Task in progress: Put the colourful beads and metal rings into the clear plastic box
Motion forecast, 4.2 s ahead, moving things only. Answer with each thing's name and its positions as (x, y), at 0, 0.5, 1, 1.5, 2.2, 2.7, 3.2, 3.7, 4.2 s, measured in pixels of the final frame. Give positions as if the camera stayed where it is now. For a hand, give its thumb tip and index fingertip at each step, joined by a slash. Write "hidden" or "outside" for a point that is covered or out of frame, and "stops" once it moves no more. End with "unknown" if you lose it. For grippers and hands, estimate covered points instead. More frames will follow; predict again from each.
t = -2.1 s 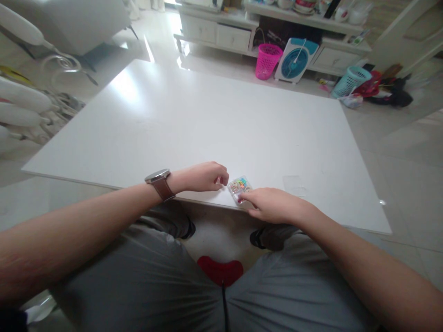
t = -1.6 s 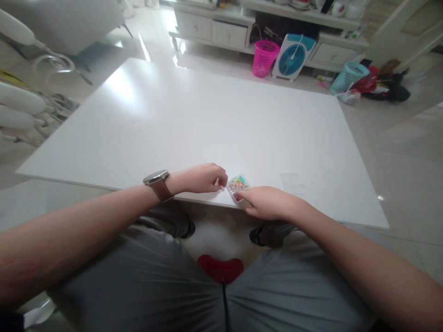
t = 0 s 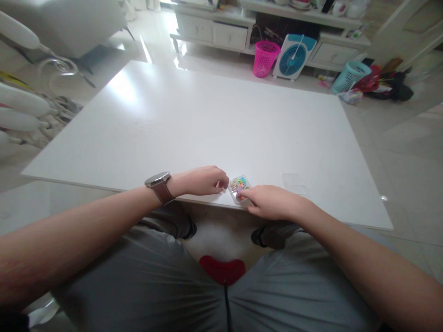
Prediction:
left hand: (219, 188)/(225, 192) (220, 189)/(225, 193) (221, 192)/(235, 194) (220, 192)/(234, 194) (221, 192)/(234, 194) (222, 192)/(233, 194) (222, 192)/(234, 194) (222, 192)/(234, 194) (221, 186)/(228, 186)

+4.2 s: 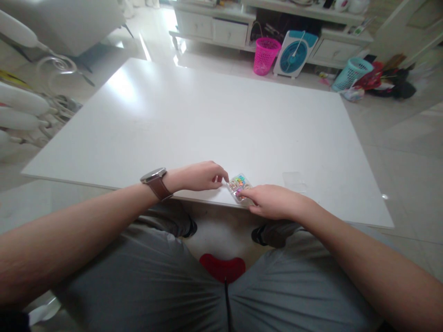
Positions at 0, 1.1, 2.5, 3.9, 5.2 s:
left hand: (221, 184)/(228, 185) (221, 179)/(222, 180) (219, 173)/(220, 174) (210, 181)/(215, 177) (207, 178)/(214, 178)
right hand: (251, 207)/(238, 198) (249, 204)/(240, 196) (256, 195)/(248, 188) (250, 203)/(236, 191) (252, 197)/(238, 186)

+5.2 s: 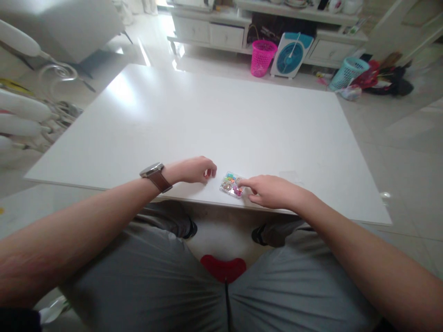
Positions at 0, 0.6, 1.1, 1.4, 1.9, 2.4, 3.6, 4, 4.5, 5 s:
clear plastic lid: (291, 178) (291, 178) (291, 178) (291, 178) (291, 178) (291, 178) (291, 178) (291, 178) (293, 181) (274, 184)
left hand: (205, 179)/(213, 179) (212, 175)/(217, 176) (230, 187)/(235, 190) (234, 190)/(242, 194) (234, 189)/(244, 190) (206, 180)/(214, 179) (235, 185)/(241, 183) (221, 193)/(230, 174) (229, 192)/(229, 175) (242, 177)/(241, 166)
right hand: (249, 196)/(236, 186) (249, 198)/(237, 189) (251, 199)/(242, 195) (249, 200)/(241, 195) (250, 197)/(243, 191) (248, 203)/(234, 192) (258, 191)/(248, 182) (285, 185)/(271, 171) (291, 186)/(279, 175) (255, 184)/(247, 155)

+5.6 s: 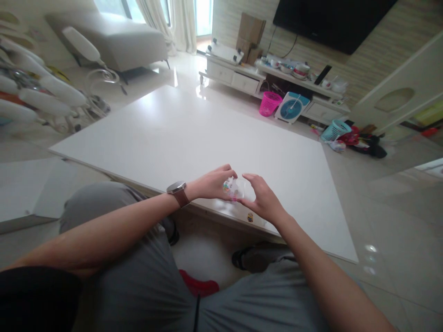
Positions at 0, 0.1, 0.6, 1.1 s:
clear plastic lid: (241, 188) (239, 190) (234, 193) (232, 193)
left hand: (236, 200)/(237, 183) (236, 201)/(236, 184) (227, 201)/(232, 189) (224, 201)/(227, 189)
right hand: (238, 199)/(239, 177) (236, 199)/(238, 180) (232, 201)/(234, 189) (234, 202)/(236, 190)

